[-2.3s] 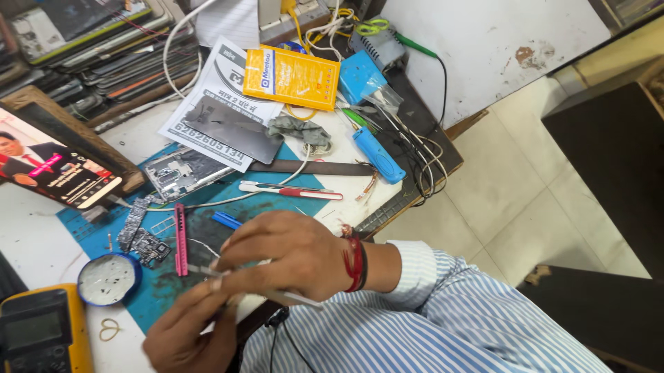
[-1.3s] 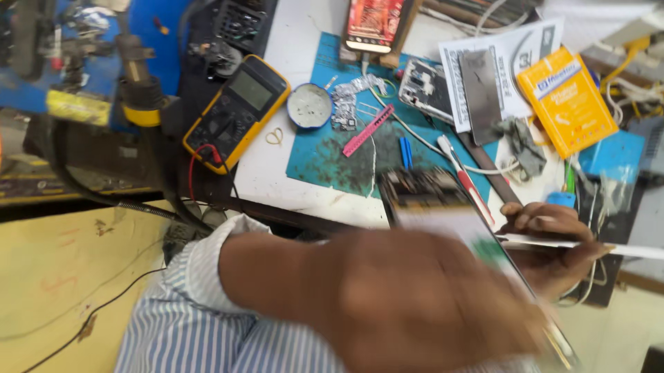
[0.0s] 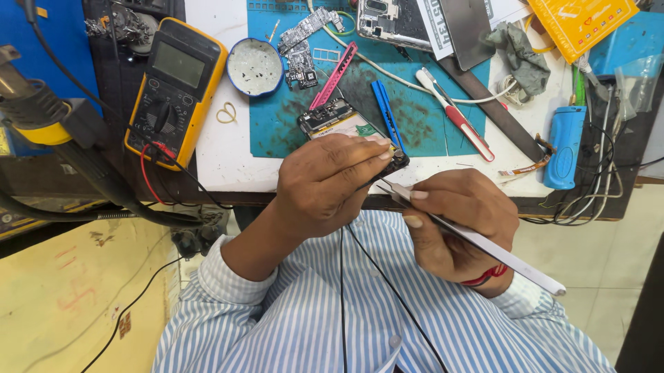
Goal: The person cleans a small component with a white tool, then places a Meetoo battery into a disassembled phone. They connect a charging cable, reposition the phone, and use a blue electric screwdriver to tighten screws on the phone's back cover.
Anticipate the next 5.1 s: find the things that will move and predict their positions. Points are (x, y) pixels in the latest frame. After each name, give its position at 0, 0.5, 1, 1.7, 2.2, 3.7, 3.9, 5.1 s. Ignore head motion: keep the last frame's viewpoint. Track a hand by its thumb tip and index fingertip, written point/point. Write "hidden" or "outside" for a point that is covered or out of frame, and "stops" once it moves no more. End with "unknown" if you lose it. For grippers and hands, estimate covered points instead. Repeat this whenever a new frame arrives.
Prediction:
disassembled black smartphone: (353, 135) (360, 143) (351, 139) (351, 130) (354, 137) hidden (393, 161) (377, 179)
long metal tweezers: (472, 238) (456, 175) (475, 212) (466, 198) (452, 169) (527, 142) (496, 157) (505, 215)
right hand: (408, 207)/(425, 194) (431, 183)/(424, 172) (421, 202)/(433, 183) (406, 189)/(410, 178) (427, 175)/(419, 168) (516, 146)/(476, 150) (511, 150)/(487, 144) (464, 198)/(472, 186)

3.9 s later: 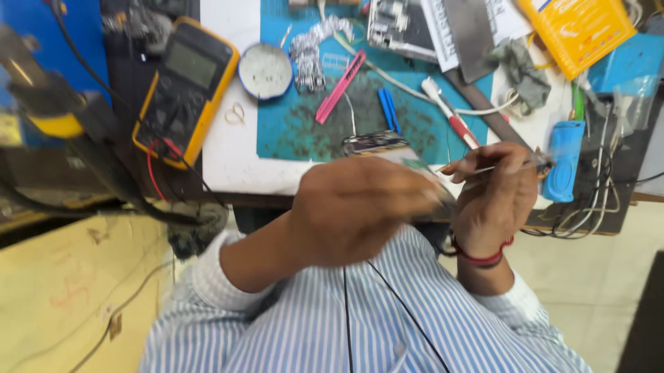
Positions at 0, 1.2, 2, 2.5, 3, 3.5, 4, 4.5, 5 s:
disassembled black smartphone: (399, 166) (381, 184) (362, 147) (354, 138) (360, 147) (358, 143) (354, 139) stops
long metal tweezers: (498, 168) (508, 223) (481, 245) (462, 226) (474, 203) (475, 233) (460, 218) (457, 170) (472, 202)
left hand: (413, 209)/(439, 202) (384, 190)/(397, 174) (374, 178)/(389, 165) (368, 169)/(381, 157) (367, 175)/(378, 160) (364, 177)/(379, 164) (363, 170)/(375, 156) stops
right hand: (512, 161)/(489, 155) (468, 205)/(475, 194) (421, 221)/(451, 208) (411, 207)/(423, 199) (442, 201)/(447, 191) (419, 213)/(438, 205) (404, 199)/(413, 192) (415, 175)/(420, 167) (429, 194)/(440, 187)

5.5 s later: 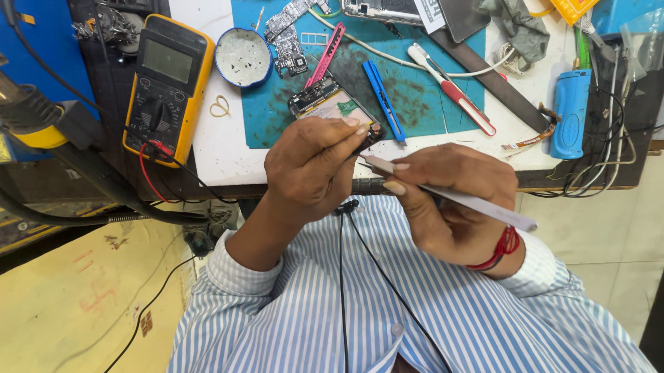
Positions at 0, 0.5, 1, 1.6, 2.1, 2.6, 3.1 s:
disassembled black smartphone: (336, 112) (339, 115) (343, 120) (340, 117) (304, 130) (375, 158) (319, 119)
long metal tweezers: (448, 194) (441, 149) (475, 174) (442, 211) (412, 80) (432, 47) (432, 47)
left hand: (350, 147)/(361, 130) (352, 147)/(356, 130) (353, 150)/(362, 134) (357, 152)/(366, 136) (326, 132)/(313, 114) (339, 159)/(334, 139) (327, 155)/(328, 141)
right hand: (394, 178)/(406, 171) (416, 155)/(418, 145) (442, 173)/(453, 161) (384, 190)/(396, 152) (400, 93)/(418, 84) (402, 164)/(402, 149) (434, 75)/(442, 66)

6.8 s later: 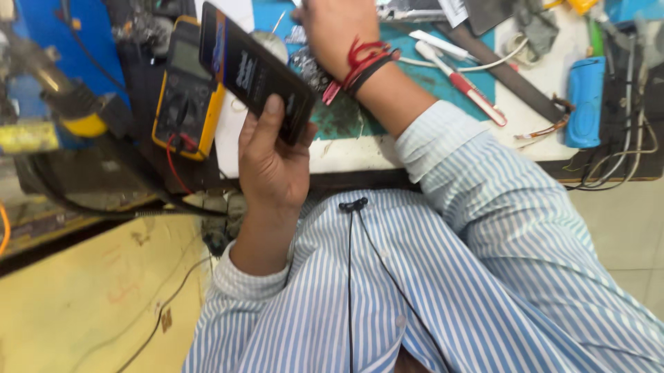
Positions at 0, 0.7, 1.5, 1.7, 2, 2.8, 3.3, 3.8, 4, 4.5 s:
disassembled black smartphone: (256, 75) (253, 71) (269, 72) (279, 74) (279, 81) (236, 91) (266, 104) (282, 102) (299, 98) (349, 106)
white charging cable: (425, 64) (424, 69) (436, 73) (436, 75) (433, 78) (432, 91) (413, 110) stops
pink utility knife: (332, 92) (332, 92) (332, 92) (332, 92) (332, 92) (332, 92) (373, 44) (408, 18) stops
blue utility knife: (390, 78) (390, 78) (390, 78) (390, 78) (390, 78) (390, 78) (396, 30) (421, 41) stops
red and white toothbrush: (461, 84) (461, 84) (461, 84) (461, 84) (461, 84) (461, 84) (461, 84) (461, 84) (507, 72) (514, 63)
left hand: (272, 103)/(274, 88) (279, 94)/(284, 81) (312, 109)/(304, 95) (317, 111)/(310, 97) (320, 115)/(313, 104) (285, 125)/(276, 112) (305, 136)/(298, 125) (320, 135)/(313, 125) (332, 135)/(326, 126) (372, 148)/(371, 136)
right hand: (289, 15)/(306, 11) (346, 110)/(348, 100) (354, 128)/(360, 130) (356, 130)/(357, 130) (361, 139)/(361, 141) (379, 132)/(381, 125) (402, 52)/(403, 42) (418, 126)/(427, 109) (460, 104)/(468, 90) (396, 149)/(387, 129)

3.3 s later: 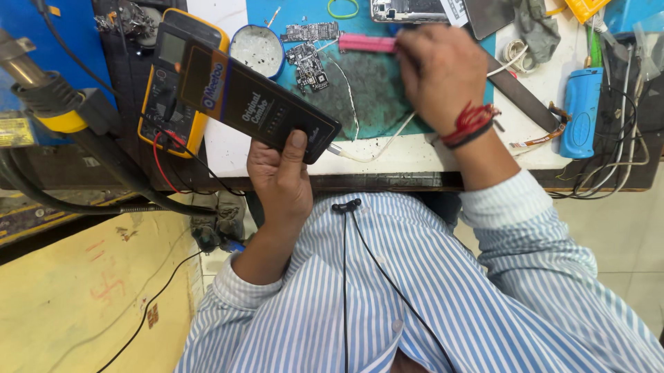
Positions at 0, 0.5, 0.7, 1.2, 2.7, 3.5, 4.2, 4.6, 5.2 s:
disassembled black smartphone: (259, 102) (276, 99) (293, 96) (345, 105) (347, 128) (352, 133) (367, 110) stops
pink utility knife: (371, 44) (408, 21) stops
blue utility knife: (395, 30) (419, 41) stops
red and white toothbrush: (460, 87) (460, 87) (507, 79) (516, 76) stops
yellow Meetoo box: (586, 7) (586, 7) (586, 7) (586, 7) hidden (362, 84) (362, 84) (362, 84) (354, 81)
left hand: (299, 136)/(291, 124) (314, 134)/(307, 124) (327, 135)/(321, 126) (367, 150)/(366, 137) (350, 159)/(355, 143) (357, 160)/(360, 140) (358, 148)/(294, 69) (351, 156)/(312, 64) (357, 136)/(327, 69)
right hand: (401, 52)/(402, 41) (414, 129)/(424, 112) (458, 108)/(465, 94) (392, 152)/(383, 131) unknown

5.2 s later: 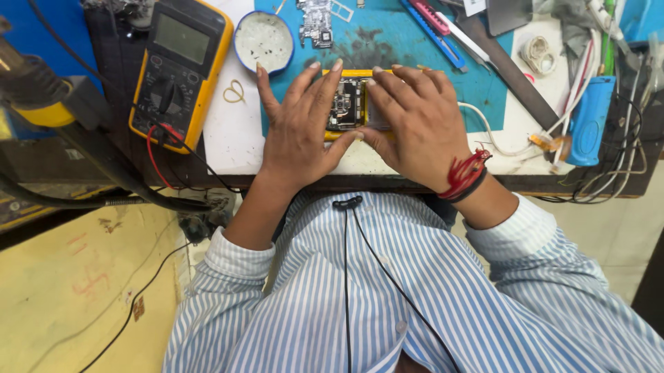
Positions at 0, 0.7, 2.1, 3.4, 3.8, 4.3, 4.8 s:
yellow Meetoo box: (363, 76) (383, 99) (379, 114) stops
left hand: (362, 133)/(336, 62) (360, 132)/(336, 69) (403, 176)/(386, 112) (401, 174)/(384, 110) (401, 175)/(384, 113) (399, 176)/(383, 120) (397, 181)/(382, 130)
right hand: (363, 129)/(375, 80) (373, 120)/(368, 81) (368, 90)/(365, 81) (357, 81)/(368, 69) (359, 88)/(371, 73) (357, 86)/(371, 65) (380, 114)/(363, 88)

